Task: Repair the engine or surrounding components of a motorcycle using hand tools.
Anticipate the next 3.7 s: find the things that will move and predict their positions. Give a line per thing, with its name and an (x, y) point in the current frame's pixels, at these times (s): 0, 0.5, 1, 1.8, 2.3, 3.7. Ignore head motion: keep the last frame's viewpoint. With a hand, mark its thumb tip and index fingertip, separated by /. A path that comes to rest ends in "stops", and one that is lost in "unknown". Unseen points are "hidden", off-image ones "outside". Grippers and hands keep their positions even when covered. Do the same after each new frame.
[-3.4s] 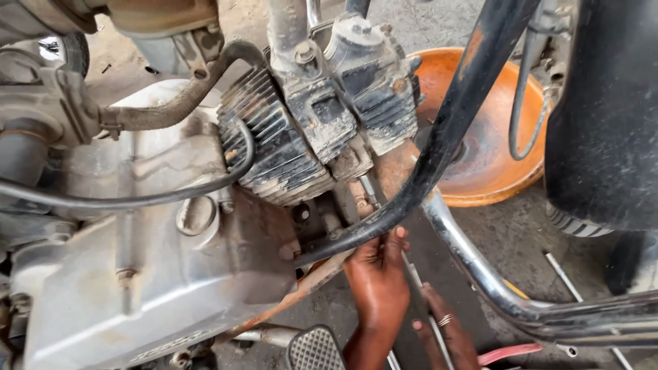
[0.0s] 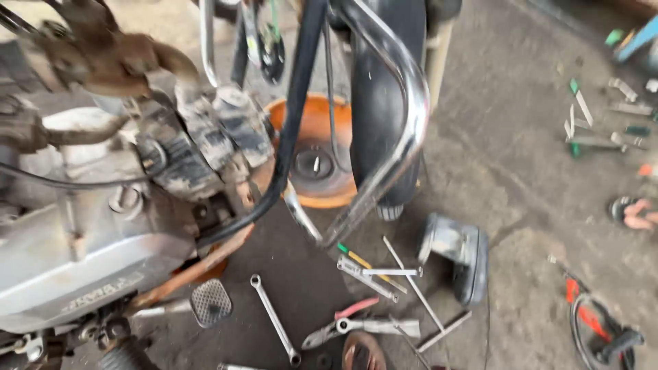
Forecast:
large silver ring spanner: (378, 327) (385, 303) (388, 288) (383, 290) stops

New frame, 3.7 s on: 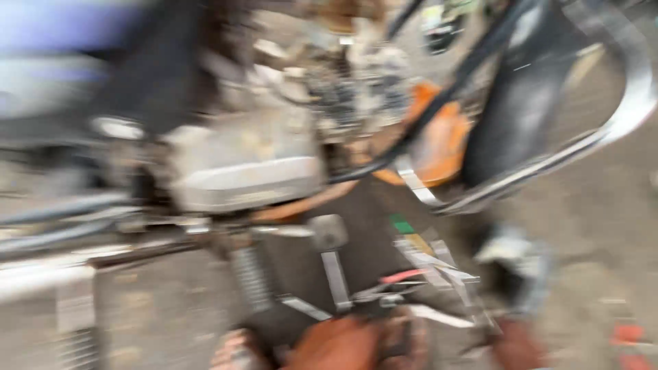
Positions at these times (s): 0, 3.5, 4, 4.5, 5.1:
T-handle socket wrench: hidden (362, 220) (354, 214) (346, 208) (353, 221)
left hand: (393, 356)/(393, 321) (375, 232)/(348, 210) (362, 259)/(359, 256) unknown
right hand: (501, 325)/(501, 309) (357, 201)/(358, 203) (366, 205)/(356, 209) (344, 198)/(341, 200) (358, 235)/(352, 228)

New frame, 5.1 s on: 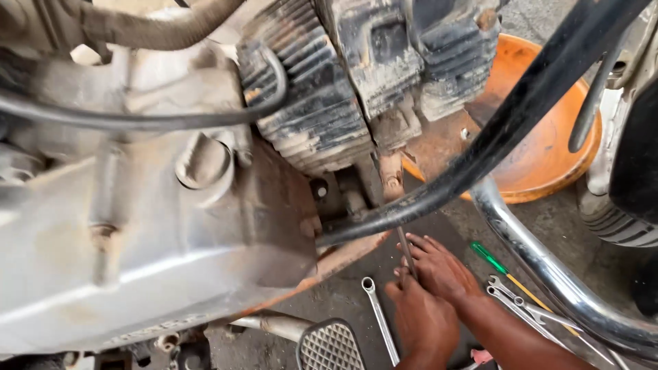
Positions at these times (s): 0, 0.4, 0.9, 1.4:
T-handle socket wrench: (405, 250) (399, 242) (384, 253) (390, 272)
left hand: (435, 286)/(399, 268) (427, 300)/(404, 278) (412, 299)/(362, 273) (404, 249)/(400, 270)
right hand: (409, 283)/(400, 269) (415, 286)/(406, 282) (406, 316)/(411, 327) (404, 314)/(405, 274)

